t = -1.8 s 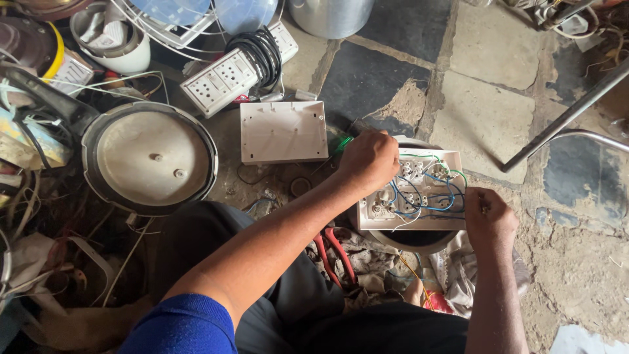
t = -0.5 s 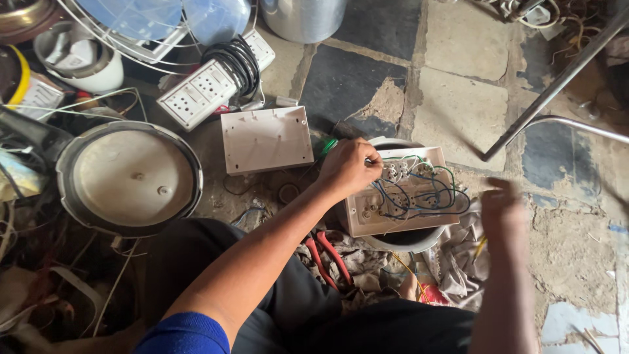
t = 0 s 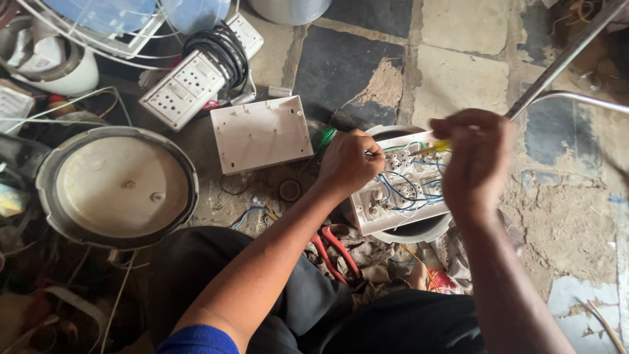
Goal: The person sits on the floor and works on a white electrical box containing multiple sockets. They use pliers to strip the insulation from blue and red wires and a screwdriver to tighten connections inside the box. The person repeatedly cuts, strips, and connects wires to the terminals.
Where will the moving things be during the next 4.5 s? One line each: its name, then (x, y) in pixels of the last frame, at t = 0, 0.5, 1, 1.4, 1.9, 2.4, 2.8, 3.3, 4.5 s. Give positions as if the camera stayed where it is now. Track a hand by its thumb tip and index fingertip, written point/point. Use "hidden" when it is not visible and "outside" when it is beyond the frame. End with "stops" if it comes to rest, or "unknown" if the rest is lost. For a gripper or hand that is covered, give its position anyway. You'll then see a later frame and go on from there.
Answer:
yellow screwdriver: (439, 147) (434, 144) (479, 158) (432, 173) (435, 168) (418, 170) (423, 174) (437, 210) hidden
left hand: (378, 155)/(377, 154) (379, 154)/(376, 154) (374, 156)/(373, 158) (372, 158)/(375, 161) (383, 142)/(381, 141) (388, 145)/(385, 146) (392, 154)/(389, 147) (394, 162)/(393, 154) (394, 163)/(394, 157)
right hand: (469, 127)/(469, 123) (458, 128)/(456, 125) (470, 141)/(473, 135) (411, 170)/(413, 159) (413, 156)/(421, 141) (393, 158)/(403, 147) (402, 157)/(409, 153) (413, 162)/(408, 164) (406, 168)/(407, 150)

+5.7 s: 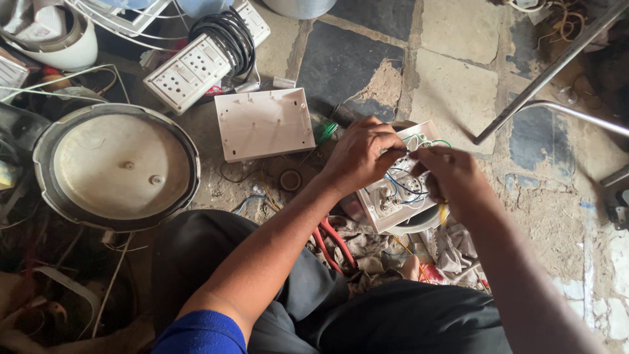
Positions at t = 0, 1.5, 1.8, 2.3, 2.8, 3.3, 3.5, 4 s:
yellow screwdriver: (443, 208) (487, 187) (473, 189) stops
left hand: (402, 155)/(400, 149) (384, 147)/(384, 139) (382, 153)/(379, 156) (377, 159)/(373, 159) (386, 153)/(381, 154) (381, 154)/(374, 147) (387, 154)/(374, 150) (388, 151)/(381, 150)
right hand: (420, 155)/(415, 157) (469, 170)/(477, 161) (462, 174)/(469, 169) stops

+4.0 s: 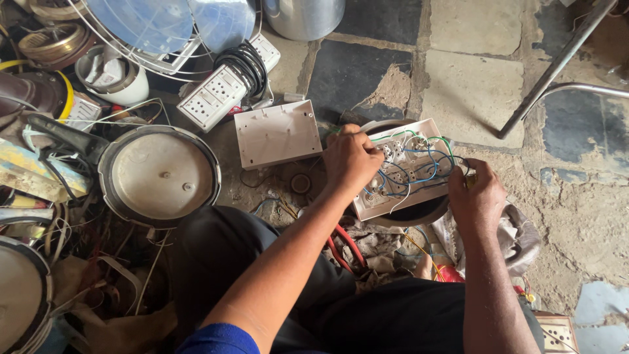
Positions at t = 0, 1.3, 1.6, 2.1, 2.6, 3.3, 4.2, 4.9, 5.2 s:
yellow screwdriver: (469, 180) (479, 180) (478, 151) (412, 128) (407, 130) (401, 132) (396, 128) stops
right hand: (457, 169)/(468, 162) (467, 167)/(478, 158) (506, 114)/(513, 97) (408, 123)/(419, 101) (403, 128)/(410, 114) (401, 138)/(395, 124) (393, 124)/(398, 91) stops

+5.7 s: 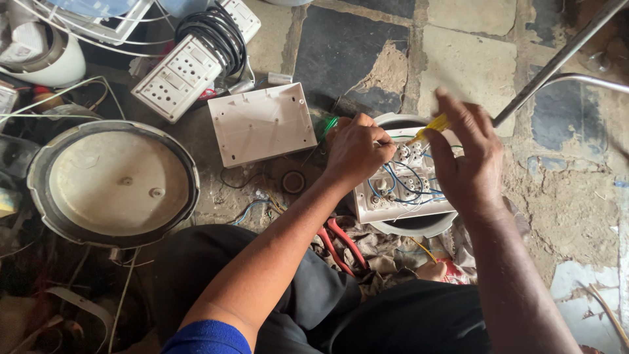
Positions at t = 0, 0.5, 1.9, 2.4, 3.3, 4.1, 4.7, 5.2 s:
white socket box with wiring: (413, 174) (412, 174) (410, 173) (406, 172) (429, 175) (421, 173) (415, 175) (415, 175)
yellow screwdriver: (430, 128) (429, 128) (430, 125) (465, 130) (491, 219) (515, 213) (386, 158) (390, 157)
left hand: (392, 150)/(388, 149) (391, 150)/(387, 149) (390, 148)/(384, 147) (387, 138)/(380, 139) (390, 178)/(401, 162) (350, 143)/(377, 139) (359, 145)/(374, 138) (360, 144)/(372, 139)
right hand: (425, 132)/(435, 102) (427, 132)/(435, 98) (423, 123)/(431, 100) (458, 126)/(487, 93) (465, 214)/(477, 204) (479, 198)/(491, 190) (384, 157)/(381, 151) (382, 163)/(384, 151)

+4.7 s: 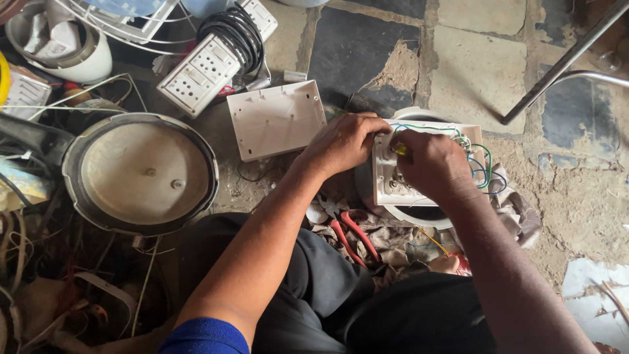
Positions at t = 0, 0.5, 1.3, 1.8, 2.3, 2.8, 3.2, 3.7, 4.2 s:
yellow screwdriver: (400, 148) (404, 147) (399, 148) (401, 149) (479, 145) (483, 203) (456, 203) (452, 204) (449, 202)
left hand: (374, 136)/(388, 129) (375, 135)/(386, 130) (371, 135)/(387, 132) (372, 136)/(386, 132) (364, 139)/(387, 134) (383, 150)/(386, 145) (388, 158)/(384, 151) (378, 148)/(382, 147) (382, 158)/(374, 148)
right hand: (398, 148)/(395, 142) (396, 153)/(398, 142) (401, 153)/(397, 141) (400, 154)/(394, 142) (454, 145)/(458, 127) (461, 198)/(465, 187) (432, 200)/(445, 186) (428, 201)/(441, 185) (424, 200)/(438, 185)

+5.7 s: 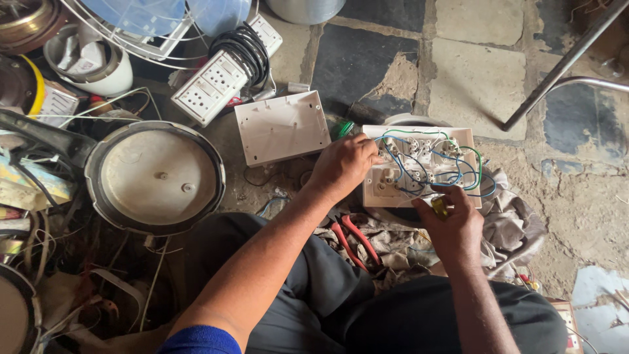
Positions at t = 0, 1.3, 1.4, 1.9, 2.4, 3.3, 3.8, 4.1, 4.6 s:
yellow screwdriver: (439, 206) (509, 198) (524, 176) (427, 134) (421, 124) (422, 128) (418, 126) (414, 127) (416, 132)
left hand: (379, 157)/(371, 156) (380, 149)/(376, 144) stops
right hand: (416, 202)/(435, 190) (502, 173)/(487, 175) (526, 153)/(507, 148) (423, 139)/(446, 117) (421, 123)/(440, 85) (423, 128)/(442, 84) (409, 125)/(426, 88) (407, 123)/(424, 88) (408, 132)/(420, 97)

